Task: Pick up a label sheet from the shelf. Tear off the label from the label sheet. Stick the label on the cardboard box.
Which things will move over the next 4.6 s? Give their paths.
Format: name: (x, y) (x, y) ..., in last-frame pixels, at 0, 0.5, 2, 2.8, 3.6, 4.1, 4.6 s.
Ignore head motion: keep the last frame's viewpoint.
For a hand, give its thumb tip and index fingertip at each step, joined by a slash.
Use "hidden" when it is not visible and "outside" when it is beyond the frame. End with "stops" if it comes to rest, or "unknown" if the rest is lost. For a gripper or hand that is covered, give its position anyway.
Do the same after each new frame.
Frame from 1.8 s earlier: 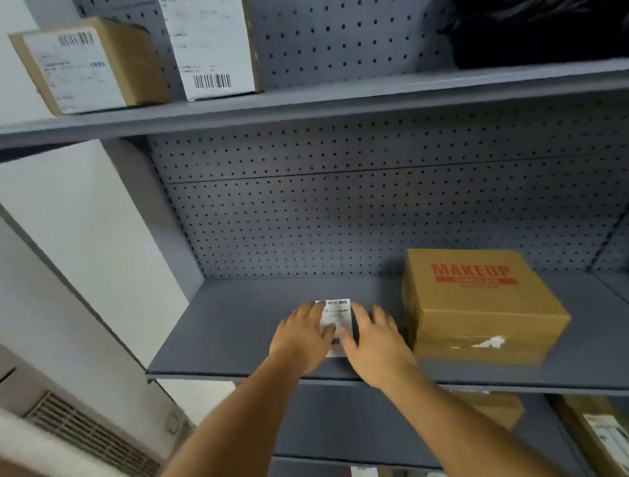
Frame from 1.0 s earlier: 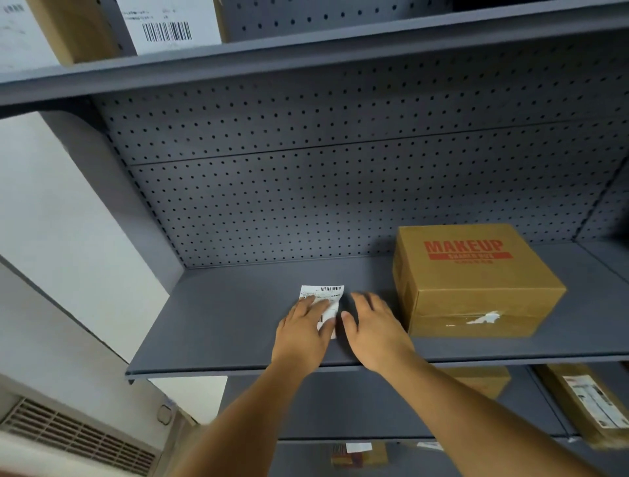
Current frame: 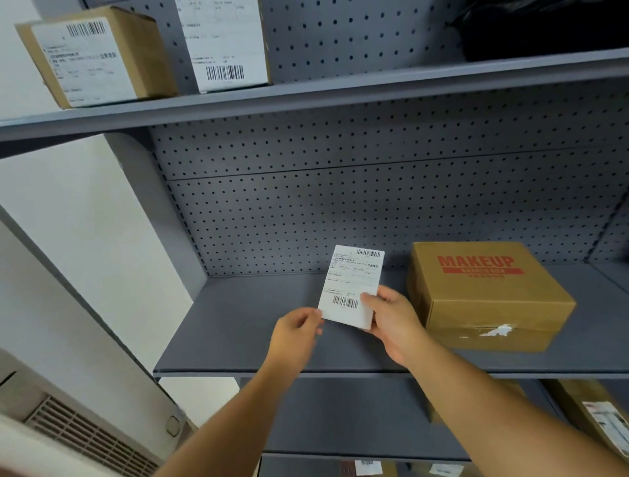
white label backing sheet: (351, 286) (350, 282) (337, 322) (345, 322) (333, 300) (329, 329) (347, 325)
white barcode shipping label: (351, 286) (350, 282) (336, 323) (339, 311) (372, 267) (397, 237) (392, 254)
left hand: (316, 312)/(325, 317) (319, 316)/(319, 319) (329, 315)/(338, 318) (323, 318)/(332, 321) (292, 330)/(293, 343) (287, 332)/(284, 341) (304, 309)/(300, 313)
right hand: (363, 297)/(355, 285) (358, 295)/(355, 283) (337, 310)/(331, 316) (350, 301)/(345, 313) (401, 228)/(402, 246) (430, 208)/(423, 225) (420, 224)/(407, 235)

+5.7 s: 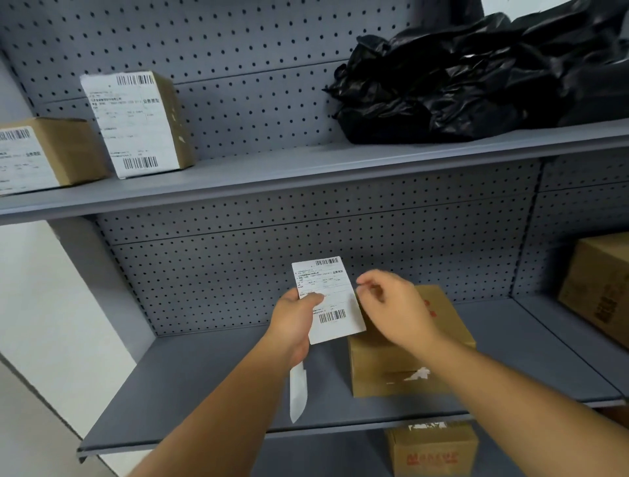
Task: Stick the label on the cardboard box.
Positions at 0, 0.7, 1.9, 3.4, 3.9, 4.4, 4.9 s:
white barcode shipping label: (328, 299) (401, 292) (401, 308) (400, 324) (399, 316) stops
left hand: (320, 300)/(324, 289) (381, 290)/(383, 289) (357, 313)/(356, 303) (384, 296)/(391, 281) (377, 296)/(372, 284) (394, 311)/(395, 298) (392, 315)/(393, 304)
right hand: (362, 286)/(356, 283) (427, 284)/(429, 293) (423, 300)/(427, 311) (400, 294)/(395, 285) (420, 295)/(416, 284) (408, 316)/(401, 305) (418, 315)/(404, 311)

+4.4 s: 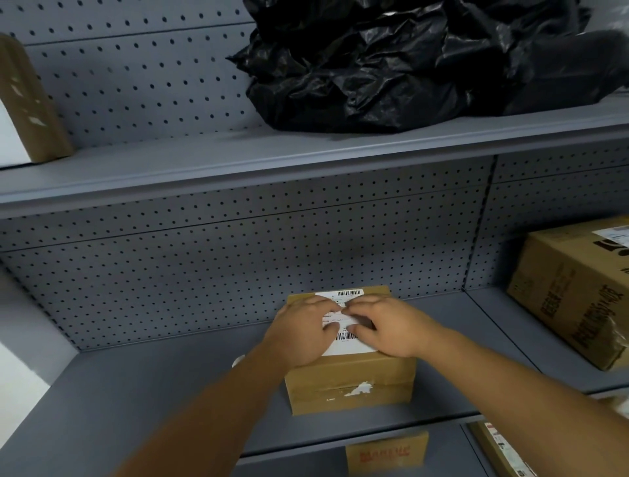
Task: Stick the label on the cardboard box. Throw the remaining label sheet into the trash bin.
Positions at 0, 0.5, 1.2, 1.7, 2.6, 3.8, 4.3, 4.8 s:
white label backing sheet: (238, 362) (238, 362) (238, 362) (238, 362) (238, 362) (238, 362) (233, 405) (199, 412)
left hand: (335, 320)/(339, 304) (333, 326)/(336, 311) (334, 334)/(334, 316) (321, 338)/(325, 321) (314, 340)/(318, 323) (172, 361)/(168, 342) (173, 390)/(176, 368) (190, 410)/(193, 385)
right hand: (350, 326)/(346, 311) (360, 325)/(348, 318) (354, 336)/(355, 331) (369, 336)/(364, 324) (374, 334)/(367, 321) (212, 349)/(222, 322) (229, 404)/(232, 376) (189, 400)/(191, 382)

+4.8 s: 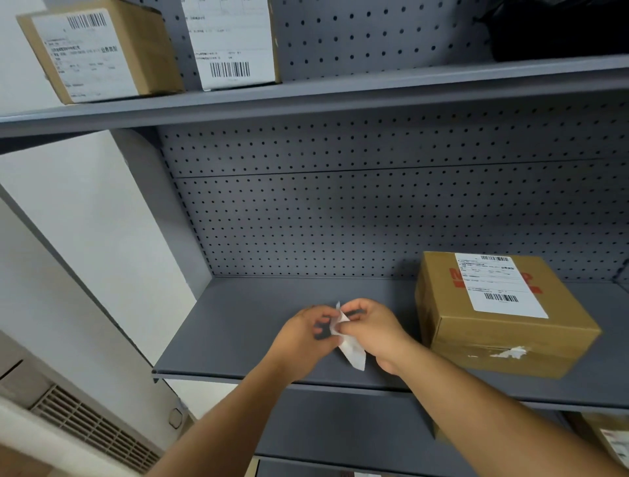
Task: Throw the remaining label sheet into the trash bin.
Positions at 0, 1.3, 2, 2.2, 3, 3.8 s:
white label backing sheet: (349, 341) (331, 419) outside outside outside hidden
left hand: (340, 338)/(341, 317) (326, 422)/(331, 422) outside outside outside outside
right hand: (338, 329)/(339, 314) (325, 409)/(320, 409) outside outside outside outside

